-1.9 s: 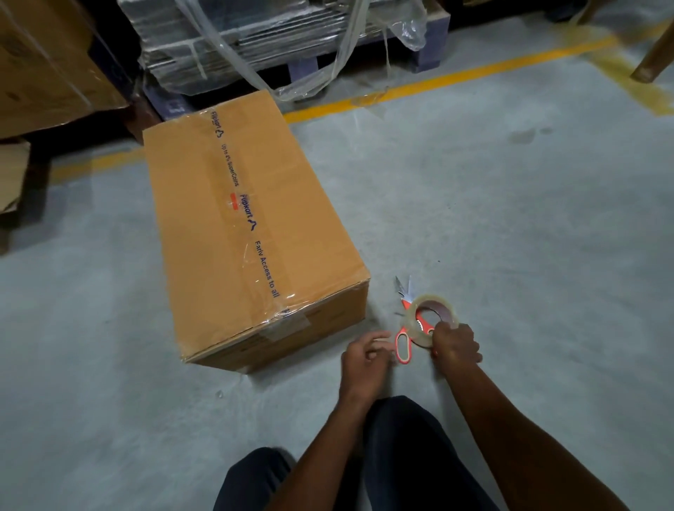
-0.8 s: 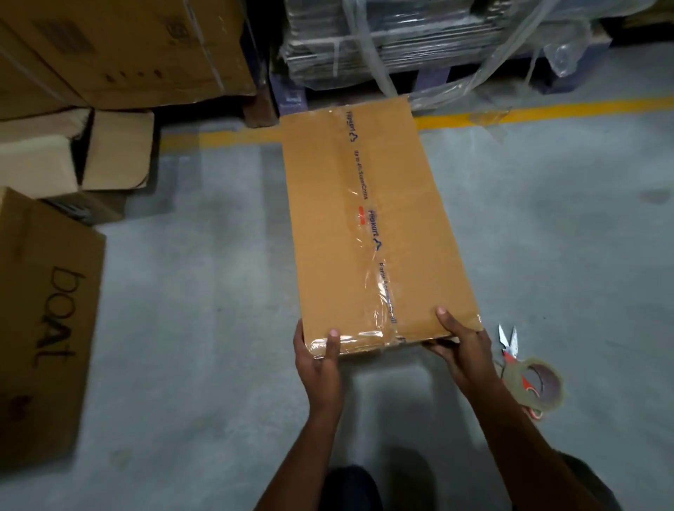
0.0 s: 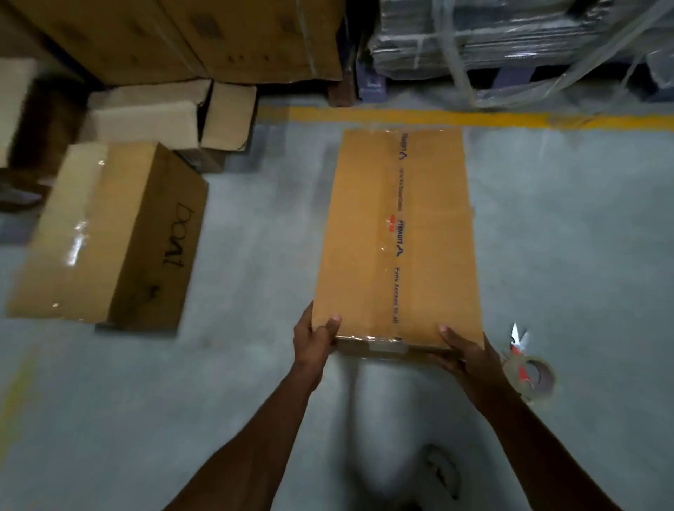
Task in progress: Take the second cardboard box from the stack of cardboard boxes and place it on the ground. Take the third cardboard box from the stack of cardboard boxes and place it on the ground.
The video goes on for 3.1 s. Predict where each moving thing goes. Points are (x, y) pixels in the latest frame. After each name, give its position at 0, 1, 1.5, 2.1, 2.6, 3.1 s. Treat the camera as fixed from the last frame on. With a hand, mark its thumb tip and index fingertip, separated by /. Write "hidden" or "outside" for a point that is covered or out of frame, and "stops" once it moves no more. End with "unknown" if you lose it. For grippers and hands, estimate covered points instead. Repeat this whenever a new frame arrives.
sealed cardboard box with printed tape: (400, 237) (161, 242) (152, 235) (112, 235) (62, 232) outside
left hand: (340, 317)/(330, 302) (128, 321)/(124, 303) (124, 321)/(115, 319) (77, 324)/(64, 327) (54, 302)/(69, 310) (34, 119)/(73, 157)
right hand: (441, 330)/(451, 315) (196, 328)/(222, 302) (198, 326)/(206, 302) (149, 329)/(165, 299) (118, 299)/(134, 287) (95, 123)/(131, 129)

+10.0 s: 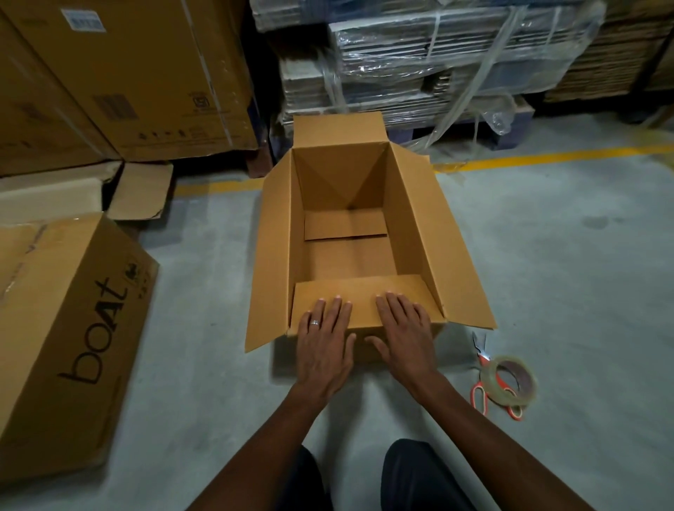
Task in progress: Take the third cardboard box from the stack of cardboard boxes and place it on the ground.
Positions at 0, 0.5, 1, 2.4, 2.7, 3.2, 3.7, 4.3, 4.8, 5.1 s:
plain cardboard box: (358, 242) (359, 240) (354, 247) (353, 266) (352, 244) (350, 229) (353, 253) (357, 274) (359, 295) (366, 298)
left hand: (354, 334)/(344, 308) (362, 387)/(349, 345) (309, 324)/(279, 300) (307, 189)/(293, 180) (294, 179)/(297, 171) (295, 178)/(299, 163) (303, 208)/(300, 183) (259, 250)/(249, 259) (230, 280)/(229, 279) (257, 235)/(272, 241)
right hand: (367, 338)/(381, 300) (381, 375)/(387, 335) (396, 322)/(404, 294) (388, 211)/(411, 195) (378, 175)/(396, 164) (410, 146)/(401, 156) (382, 192)/(392, 167) (414, 192)/(418, 184) (481, 265)/(482, 274) (489, 230)/(469, 222)

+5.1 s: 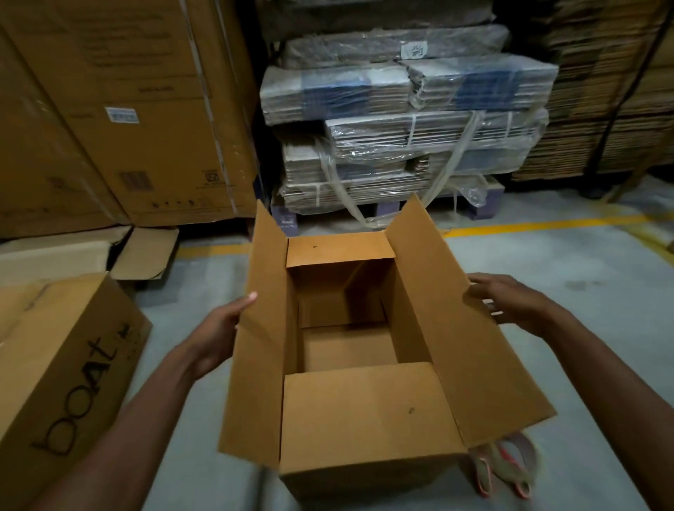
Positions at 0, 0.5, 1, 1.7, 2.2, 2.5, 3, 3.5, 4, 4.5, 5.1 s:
plain cardboard box: (358, 353) (357, 352) (358, 350) (358, 351) (355, 357) (355, 355) (373, 363) stops
roll of clear packing tape: (512, 457) (512, 457) (512, 457) (512, 457) (514, 448) (501, 397) (435, 315) (418, 324) (359, 298) (356, 238) (342, 239)
left hand: (257, 292)/(269, 298) (348, 357)/(343, 331) (347, 365)/(323, 341) (392, 371)/(388, 345) (401, 364)/(402, 346) (412, 353)/(416, 331) (441, 326)/(427, 273) (390, 300)/(394, 298) (340, 271)/(343, 279) (343, 230)/(343, 235) (336, 232)/(341, 234)
right hand: (470, 289)/(452, 282) (363, 338)/(369, 314) (350, 380)/(357, 346) (462, 362)/(447, 355) (497, 473)/(494, 460) (495, 417)/(498, 410) (440, 349)/(434, 326) (421, 350)/(419, 322) (355, 332)/(372, 304) (346, 249)/(360, 237) (330, 257)/(346, 247)

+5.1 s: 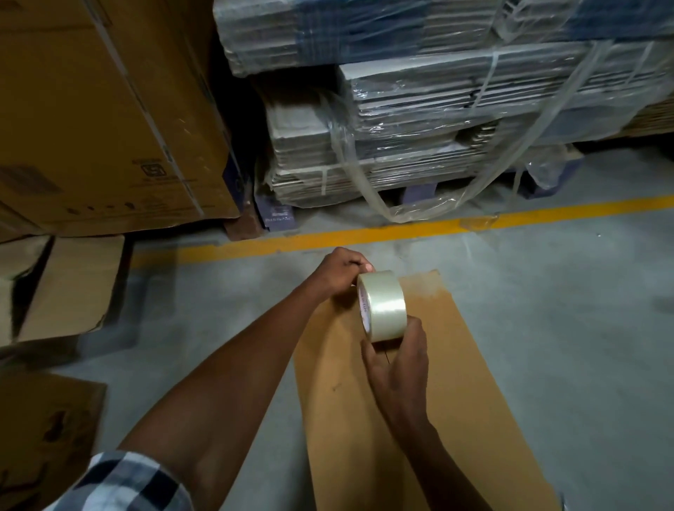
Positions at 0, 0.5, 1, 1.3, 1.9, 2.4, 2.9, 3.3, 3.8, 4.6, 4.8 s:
plain cardboard box: (405, 406) (405, 406) (405, 406) (405, 406) (405, 406) (412, 430) (408, 437) (409, 440) (410, 447) stops
roll of clear packing tape: (381, 306) (393, 329) (389, 340) (389, 341) (399, 363) (424, 445) (428, 462) outside outside outside outside
left hand: (362, 269)/(371, 273) (359, 263)/(367, 273) (358, 272)/(366, 282) (369, 285)/(365, 287) (350, 296)/(370, 295) (359, 298)/(342, 310) (367, 365)/(391, 321) (362, 383)/(389, 337) (375, 453)/(403, 394) outside/(435, 469) outside/(437, 471)
right hand: (362, 341)/(389, 324) (375, 357)/(401, 314) (368, 362)/(391, 322) (366, 365)/(395, 324) (374, 400)/(405, 366) (395, 471)/(423, 420) (400, 498)/(429, 459) outside outside outside outside

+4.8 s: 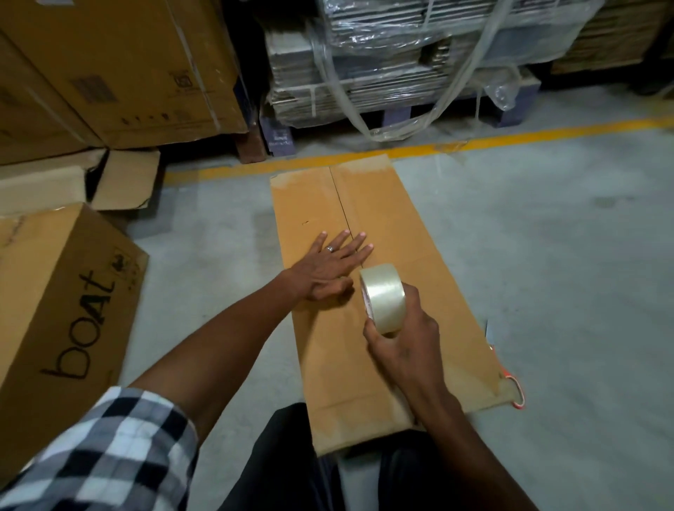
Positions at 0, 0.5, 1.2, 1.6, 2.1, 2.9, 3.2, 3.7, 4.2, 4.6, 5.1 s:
plain cardboard box: (374, 295) (371, 289) (373, 295) (371, 296) (374, 290) (358, 247) (358, 246) (355, 235) (356, 231) (357, 247) (357, 247)
roll of clear packing tape: (382, 298) (399, 361) (408, 387) (431, 454) (447, 491) (389, 366) (389, 373) (375, 370) (375, 370) (385, 366) (395, 389)
left hand: (351, 276)/(369, 242) (354, 278)/(371, 244) (370, 365)/(393, 315) (375, 375)/(396, 315) (399, 446)/(416, 356) (350, 329)/(376, 267) (358, 331)/(384, 276) (360, 327)/(387, 312) (346, 350)/(354, 346) (375, 342)/(366, 333) (390, 366)/(377, 346)
right hand: (365, 322)/(392, 284) (388, 360)/(421, 353) (390, 387)/(417, 354) (405, 434)/(431, 398) (413, 450)/(444, 433) (371, 363)/(393, 352) (374, 375)/(400, 367) (374, 273)/(380, 257) (368, 336)/(371, 301) (393, 366)/(392, 337) (397, 374)/(387, 375)

